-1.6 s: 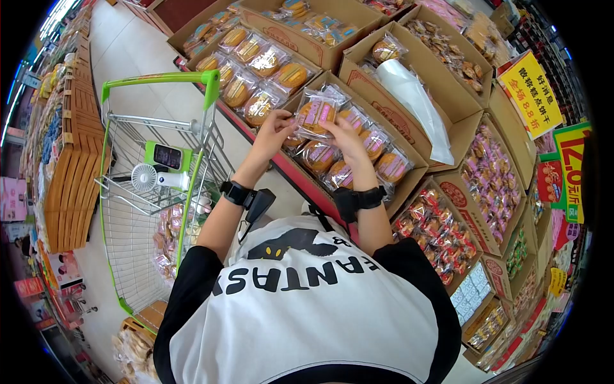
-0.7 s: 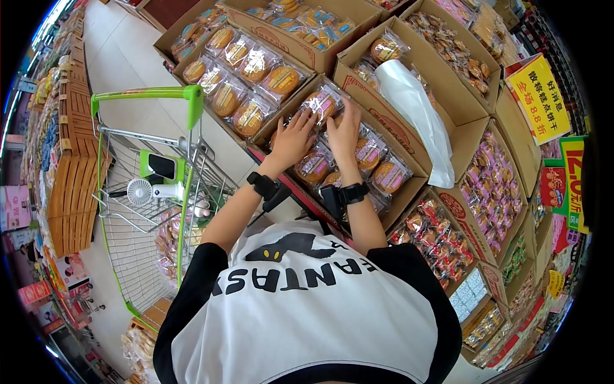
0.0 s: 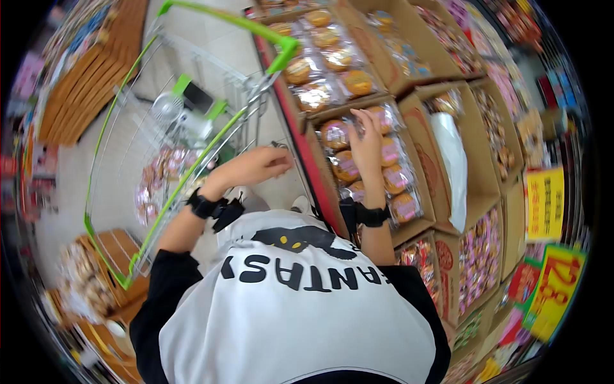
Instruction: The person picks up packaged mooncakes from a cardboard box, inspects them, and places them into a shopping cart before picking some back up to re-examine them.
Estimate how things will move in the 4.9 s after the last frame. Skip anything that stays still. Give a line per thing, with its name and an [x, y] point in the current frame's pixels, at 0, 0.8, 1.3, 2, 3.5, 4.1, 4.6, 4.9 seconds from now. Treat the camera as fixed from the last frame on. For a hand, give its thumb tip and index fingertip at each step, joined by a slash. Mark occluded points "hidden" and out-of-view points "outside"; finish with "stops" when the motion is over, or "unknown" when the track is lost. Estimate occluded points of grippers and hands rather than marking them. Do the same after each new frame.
packaged mooncake with pink label: hidden [133, 204] [133, 204] [133, 204] [135, 194] [140, 194] [118, 173] [99, 172]
left hand: [285, 168]/[288, 165] [222, 292]/[220, 288] [309, 311]/[315, 306] [284, 320]/[291, 317] [141, 199]/[143, 197] [141, 195]/[145, 193] [119, 178]/[125, 172] [101, 174]/[108, 171]
right hand: [350, 124]/[355, 109] [212, 242]/[212, 238] [201, 234]/[200, 233] [195, 229]/[195, 228] [136, 183]/[137, 184] [142, 180]/[143, 181] [133, 179]/[134, 179] [125, 175]/[124, 167]

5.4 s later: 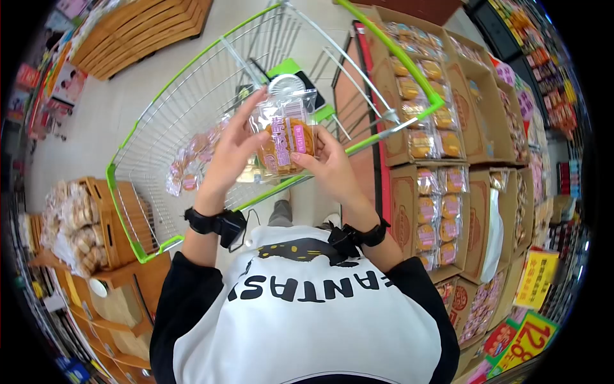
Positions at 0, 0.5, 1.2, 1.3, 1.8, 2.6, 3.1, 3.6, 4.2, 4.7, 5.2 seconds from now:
packaged mooncake with pink label: [286, 140] [414, 173] [457, 213] [455, 211] [448, 202] [454, 206] stops
left hand: [271, 135]/[272, 99] [410, 182]/[411, 153] [448, 220]/[462, 213] [446, 222]/[461, 215] [438, 219]/[458, 211] [447, 215]/[456, 213] [380, 176]/[388, 172] [209, 135]/[215, 128] [218, 133]/[224, 132] [240, 143]/[243, 145] [243, 142]/[246, 142]
right hand: [293, 152]/[297, 131] [432, 187]/[432, 176] [463, 221]/[462, 219] [459, 219]/[458, 217] [452, 207]/[454, 212] [460, 216]/[467, 208] [427, 178]/[425, 169] [286, 154]/[276, 147] [233, 145]/[230, 143] [242, 142]/[241, 140] [245, 143]/[244, 141]

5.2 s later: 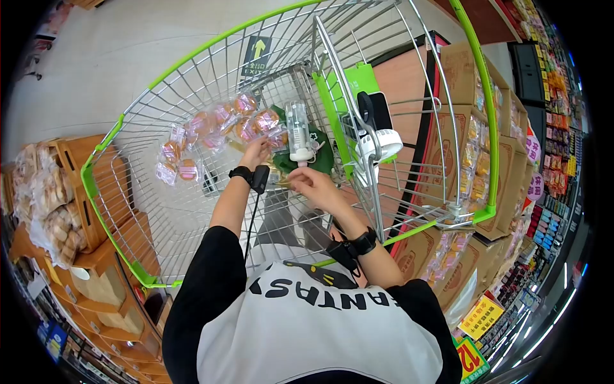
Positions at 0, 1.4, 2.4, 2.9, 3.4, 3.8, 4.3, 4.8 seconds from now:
packaged mooncake with pink label: [267, 122] [364, 272] [452, 278] [446, 286] [440, 279] [445, 281] [439, 276] [439, 279]
left hand: [264, 135]/[267, 132] [341, 324]/[366, 307] [454, 282]/[463, 268] [444, 284]/[453, 277] [437, 279]/[448, 274] [436, 289]/[443, 289] [440, 286]/[445, 285] [439, 282]/[444, 278]
right hand: [295, 182]/[292, 175] [385, 276]/[377, 252] [450, 288]/[454, 274] [444, 291]/[445, 285] [438, 282]/[438, 279] [436, 280]/[440, 283] [437, 278]/[445, 277] [459, 272]/[464, 270]

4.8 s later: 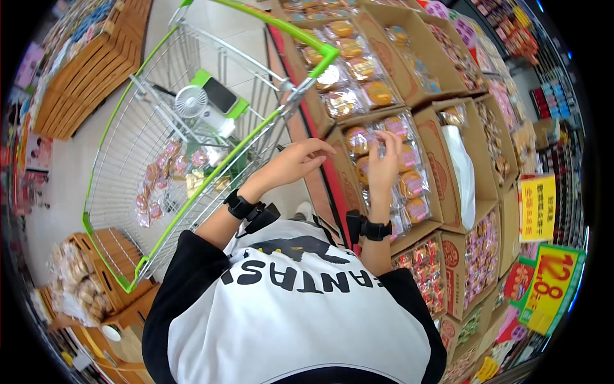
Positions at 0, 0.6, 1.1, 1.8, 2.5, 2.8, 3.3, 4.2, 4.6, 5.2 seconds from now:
packaged mooncake with pink label: hidden hidden [177, 163] [177, 163] [175, 162] [162, 158] [157, 155] [167, 172] [212, 134] [327, 132]
left hand: [323, 156]/[333, 150] [149, 157]/[153, 147] [141, 160]/[147, 155] [183, 173]/[187, 173] [176, 168]/[181, 166] [165, 159]/[171, 153] [131, 159]/[138, 151] [113, 189]/[123, 155] [209, 159]/[214, 147] [301, 139]/[312, 128]
right hand: [374, 139]/[379, 131] [169, 162]/[165, 159] [155, 161]/[155, 157] [175, 163]/[177, 161] [177, 162]/[178, 160] [178, 161]/[181, 161] [173, 138]/[182, 147] [173, 173]/[160, 158] [215, 148]/[212, 123] [347, 163]/[343, 150]

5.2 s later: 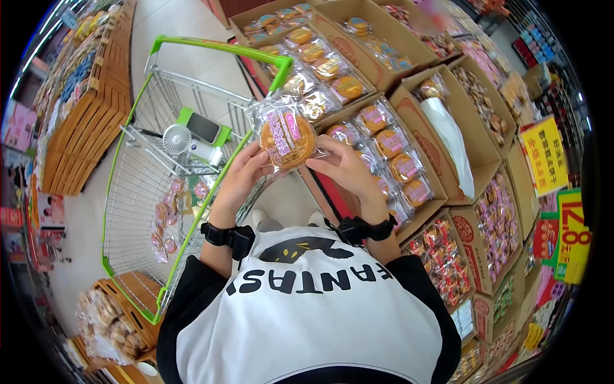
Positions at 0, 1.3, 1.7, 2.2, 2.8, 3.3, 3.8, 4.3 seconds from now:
packaged mooncake with pink label: [286, 136] [414, 190] [427, 194] [425, 190] [419, 192] stops
left hand: [264, 149]/[275, 136] [401, 189]/[403, 179] [414, 193]/[418, 183] [409, 207]/[422, 200] [394, 208]/[404, 202] [318, 170]/[328, 161] [158, 193]/[161, 183] [144, 195]/[149, 190]
right hand: [308, 160]/[305, 150] [419, 197]/[424, 191] [434, 198]/[437, 197] [426, 199]/[438, 192] [419, 196]/[425, 198] [343, 141]/[341, 129] [182, 186]/[175, 180] [155, 198]/[151, 195]

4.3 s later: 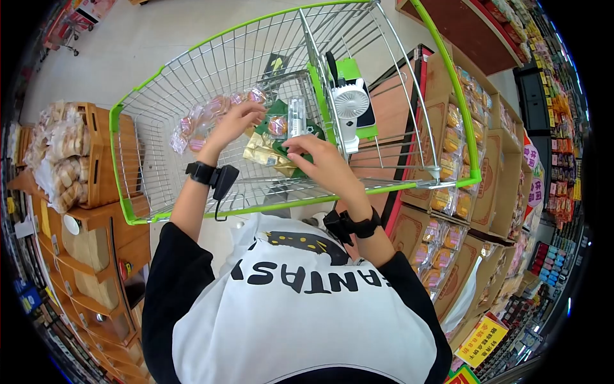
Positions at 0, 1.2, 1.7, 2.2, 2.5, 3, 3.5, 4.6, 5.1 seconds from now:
packaged mooncake with pink label: [277, 126] [280, 129] [268, 122] [245, 103] [269, 130] [369, 218] [425, 275] [448, 252] [440, 238]
left hand: [257, 110]/[265, 108] [281, 132]/[281, 130] [267, 117]/[272, 119] [238, 105]/[245, 104] [253, 135]/[265, 129] [354, 224]/[363, 171] [416, 268]/[433, 224] [431, 263]/[448, 259] [426, 251]/[441, 240]
right hand: [294, 154]/[289, 142] [278, 128]/[279, 123] [279, 127]/[279, 123] [270, 127]/[270, 114] [285, 138]/[301, 103] [381, 224]/[397, 194] [418, 291]/[433, 266] [445, 251]/[442, 249] [439, 240]/[439, 236]

